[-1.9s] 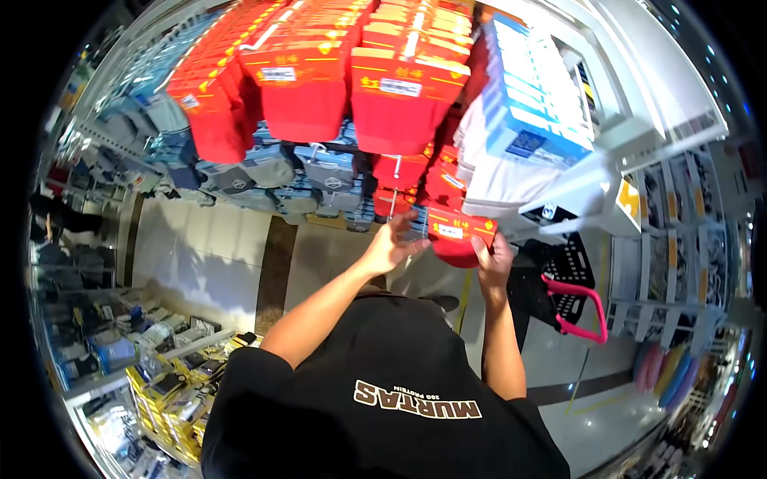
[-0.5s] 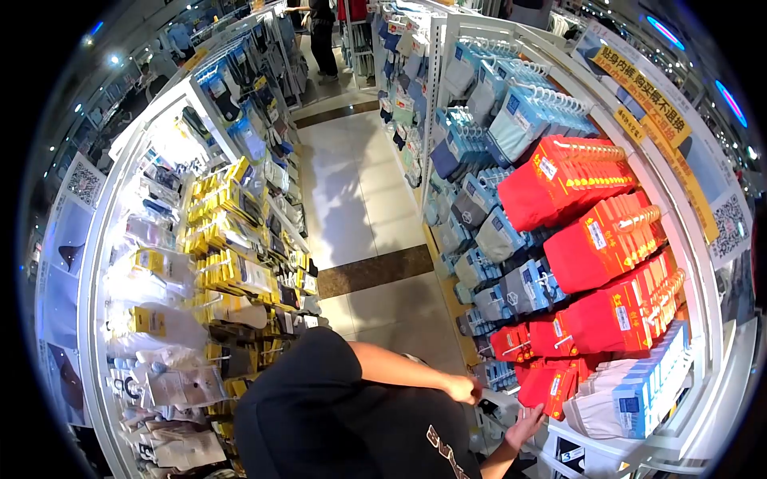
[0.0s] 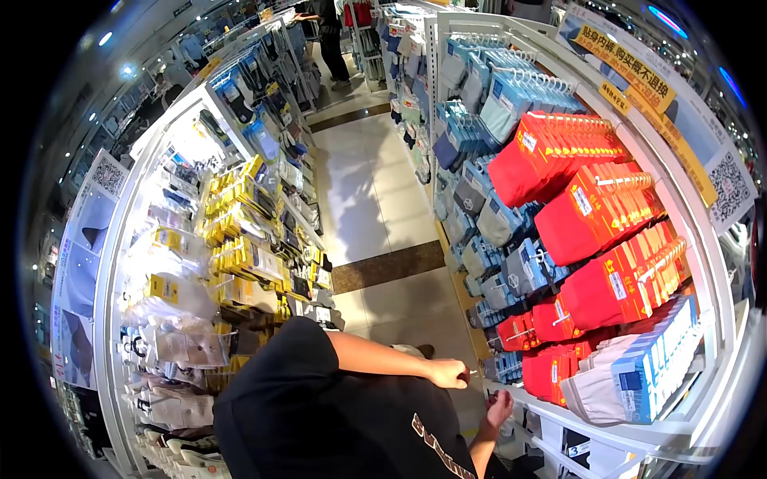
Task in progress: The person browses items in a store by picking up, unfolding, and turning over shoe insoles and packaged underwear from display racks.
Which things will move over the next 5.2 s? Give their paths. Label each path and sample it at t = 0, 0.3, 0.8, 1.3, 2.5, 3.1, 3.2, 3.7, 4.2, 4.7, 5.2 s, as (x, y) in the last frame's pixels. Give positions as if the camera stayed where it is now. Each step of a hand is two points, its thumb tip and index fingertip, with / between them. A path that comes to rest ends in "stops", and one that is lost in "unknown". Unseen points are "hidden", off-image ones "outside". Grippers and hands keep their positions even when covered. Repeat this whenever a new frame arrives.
left hand: (464, 386)/(465, 382) (466, 371)/(466, 370) (458, 313)/(456, 315) (451, 282)/(450, 287) (433, 254)/(434, 259) (412, 246)/(414, 250) (415, 243)/(417, 248) (387, 198)/(390, 200) (318, 166)/(320, 175) (311, 183)/(309, 186) (294, 182)/(298, 181)
right hand: (505, 392)/(505, 391) (489, 380)/(487, 379) (473, 331)/(470, 333) (471, 331)/(472, 333) (456, 279)/(459, 280) (436, 277)/(438, 276) (438, 281)/(441, 281) (439, 265)/(442, 264) (383, 204)/(386, 206) (336, 189)/(346, 191) (316, 185)/(320, 186)

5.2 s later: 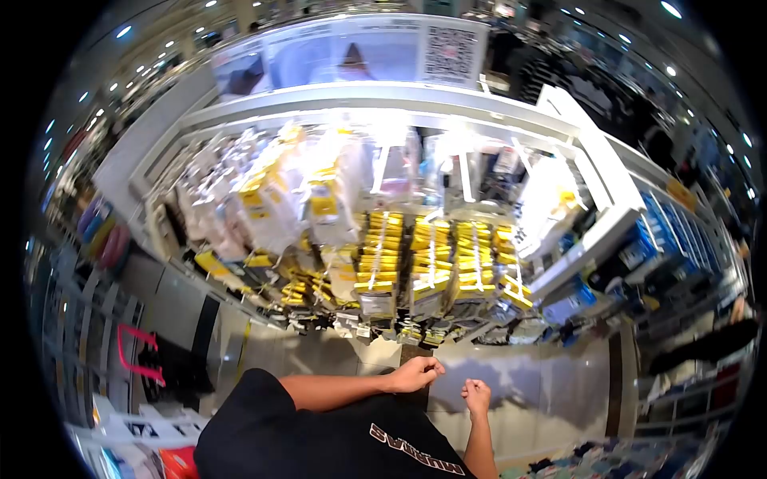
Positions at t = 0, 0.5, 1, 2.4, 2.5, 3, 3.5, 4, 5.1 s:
black insoles in blue package: (635, 249) (635, 249) (635, 249) (635, 249) (635, 249) (635, 249) (635, 249) (620, 261) (622, 330)
left hand: (437, 373)/(442, 375) (395, 367)/(396, 372) (315, 347)/(320, 350) (347, 374)/(344, 374) (372, 379)/(367, 377) (465, 406)/(461, 403) (520, 368)/(514, 369) (526, 326)/(520, 330) (625, 336)/(620, 328)
right hand: (468, 380)/(466, 384) (411, 364)/(412, 365) (348, 366)/(350, 368) (388, 380)/(390, 382) (401, 381)/(403, 383) (489, 386)/(489, 386) (602, 312)/(609, 309) (601, 278)/(602, 281) (618, 338)/(605, 343)

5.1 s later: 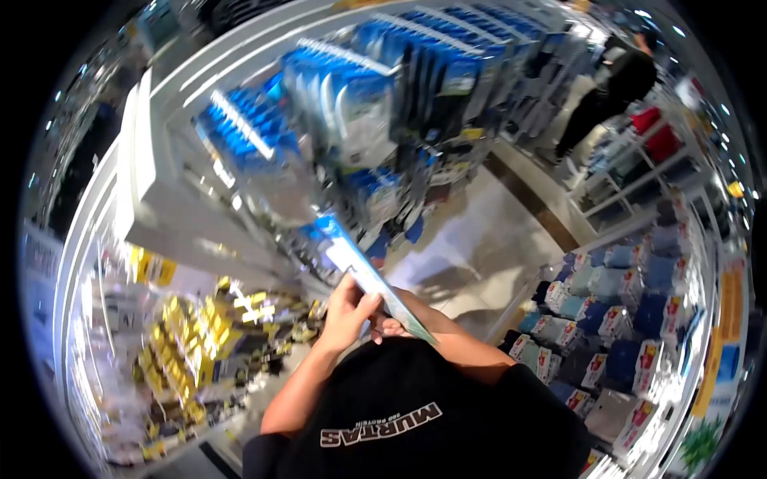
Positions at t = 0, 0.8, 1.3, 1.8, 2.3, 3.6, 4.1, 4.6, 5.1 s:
black insoles in blue package: (372, 278) (361, 266) (350, 286) (328, 212) (305, 214) (288, 194) stops
white insoles in blue package: (363, 117) (363, 117) (363, 117) (363, 117) (363, 117) (363, 117) (364, 133) (434, 149) (400, 296)
left hand: (376, 291)/(375, 268) (343, 282)/(346, 275) (345, 290)/(353, 280) (328, 296)/(328, 287) (331, 306)/(337, 299) (364, 311)/(368, 308) (360, 317)/(366, 316) (369, 308)/(373, 305) (408, 308)/(393, 281)
right hand: (384, 283)/(366, 307) (383, 285)/(375, 279) (396, 285)/(394, 269) (345, 207)/(347, 202) (317, 208)/(327, 204) (372, 151)/(376, 143) (384, 138)/(380, 136) (455, 158)/(442, 139) (398, 293)/(386, 302)

